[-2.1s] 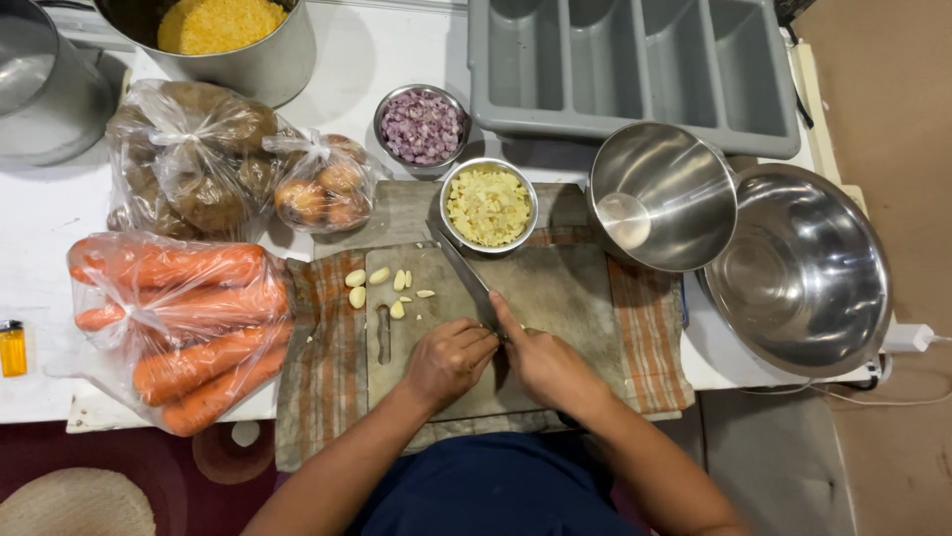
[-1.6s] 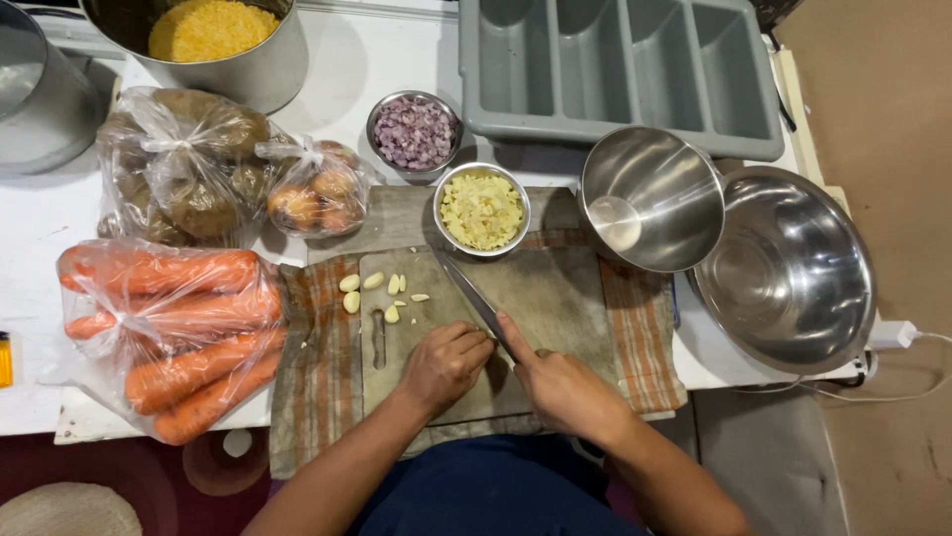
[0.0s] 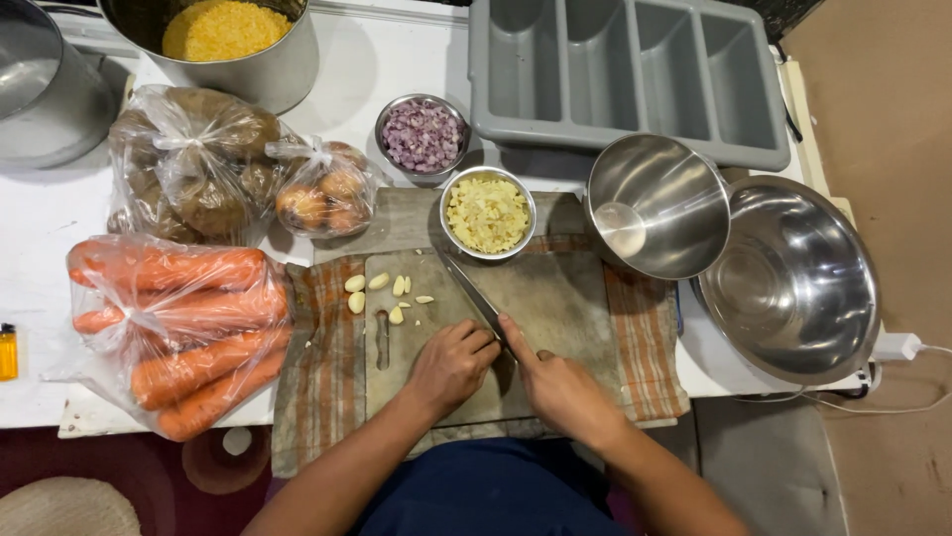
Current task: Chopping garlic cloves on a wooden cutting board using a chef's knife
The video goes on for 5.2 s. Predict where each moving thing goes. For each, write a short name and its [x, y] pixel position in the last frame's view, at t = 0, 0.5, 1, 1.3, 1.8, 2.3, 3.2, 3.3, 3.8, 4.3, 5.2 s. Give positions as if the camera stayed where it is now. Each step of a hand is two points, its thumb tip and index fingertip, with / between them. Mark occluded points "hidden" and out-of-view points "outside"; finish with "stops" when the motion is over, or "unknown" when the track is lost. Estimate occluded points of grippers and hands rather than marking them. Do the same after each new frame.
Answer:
chef's knife: [491, 317] [484, 306] [482, 308] [485, 309] [487, 313] [492, 319] [491, 317] [487, 313] [491, 319] [486, 319] [522, 320]
left hand: [493, 350]/[496, 352] [494, 348]/[492, 350] [491, 349]/[486, 355] [492, 346]/[487, 354] [493, 348]/[491, 351] [494, 350]/[489, 354] [498, 348]/[493, 349] [497, 347]/[490, 350] [498, 350]/[490, 352] [499, 352]/[494, 349] [502, 350]/[503, 334]
right hand: [531, 374]/[507, 321] [517, 358]/[498, 307] [529, 374]/[496, 313] [516, 361]/[497, 307] [523, 374]/[501, 317] [524, 375]/[506, 316] [520, 372]/[509, 321] [514, 370]/[503, 315] [518, 378]/[505, 322] [515, 368]/[500, 317] [560, 367]/[540, 333]

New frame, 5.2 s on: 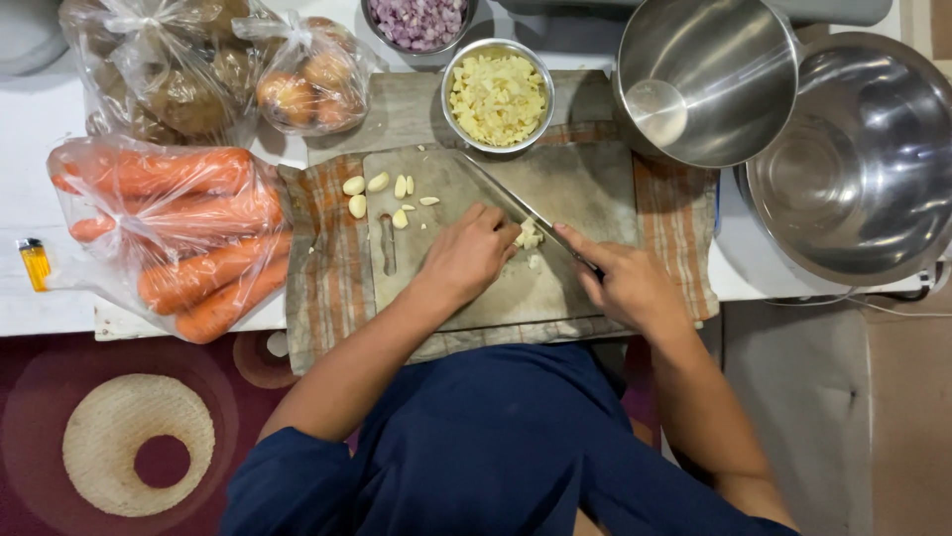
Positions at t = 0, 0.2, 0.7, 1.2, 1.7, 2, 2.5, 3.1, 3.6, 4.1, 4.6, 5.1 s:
chef's knife: [537, 217] [532, 222] [527, 226] [519, 221] [525, 218] [523, 215] [513, 210] [518, 206] [516, 221] [502, 205] [537, 219] [517, 216]
garlic clove pieces: [528, 234] [528, 238] [533, 244] [533, 244] [533, 244] [532, 245] [532, 248] [528, 247] [525, 255] [525, 246] [525, 237] [525, 257]
right hand: [578, 267]/[557, 231] [569, 268]/[547, 233] [566, 279]/[542, 233] [557, 275]/[537, 227] [565, 270]/[546, 228] [559, 266]/[539, 221] [554, 266]/[532, 219] [557, 255]/[533, 209] [556, 278]/[535, 231] [537, 258]/[518, 209] [579, 269]/[555, 224] [552, 270]/[533, 223]

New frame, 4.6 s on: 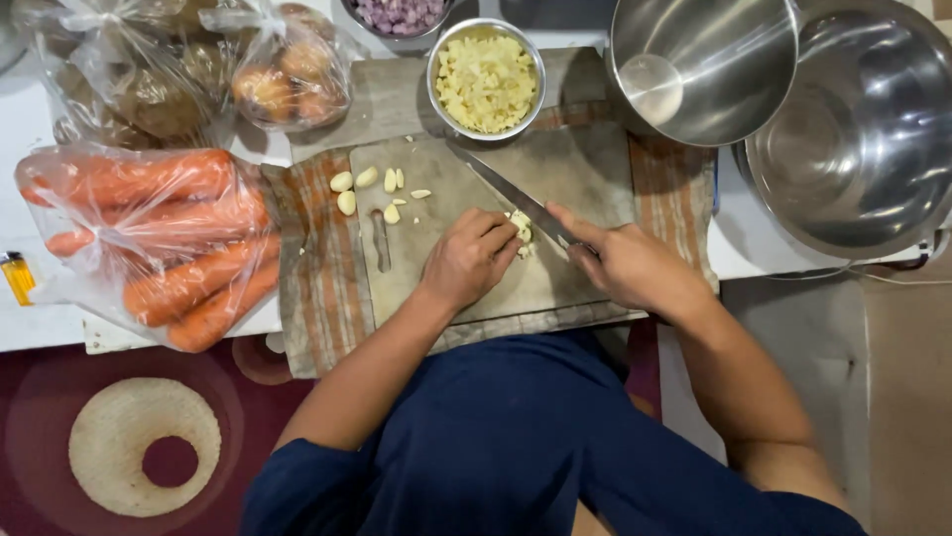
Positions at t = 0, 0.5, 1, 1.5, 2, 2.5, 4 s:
chef's knife: [533, 210] [511, 206] [513, 209] [514, 209] [535, 196] [520, 199] [511, 205]
garlic clove pieces: [521, 228] [522, 247] [523, 248] [523, 248] [518, 222] [519, 230] [519, 236]
left hand: [520, 237]/[519, 235] [520, 236]/[522, 230] [519, 238]/[519, 233] [518, 239]/[516, 232] [516, 233]/[516, 223] [518, 232]/[517, 213] [511, 231]/[511, 226]
right hand: [577, 260]/[551, 213] [549, 260]/[528, 213] [557, 268]/[533, 217] [563, 270]/[538, 215] [579, 244]/[548, 196] [564, 255]/[541, 205] [553, 270]/[532, 213]

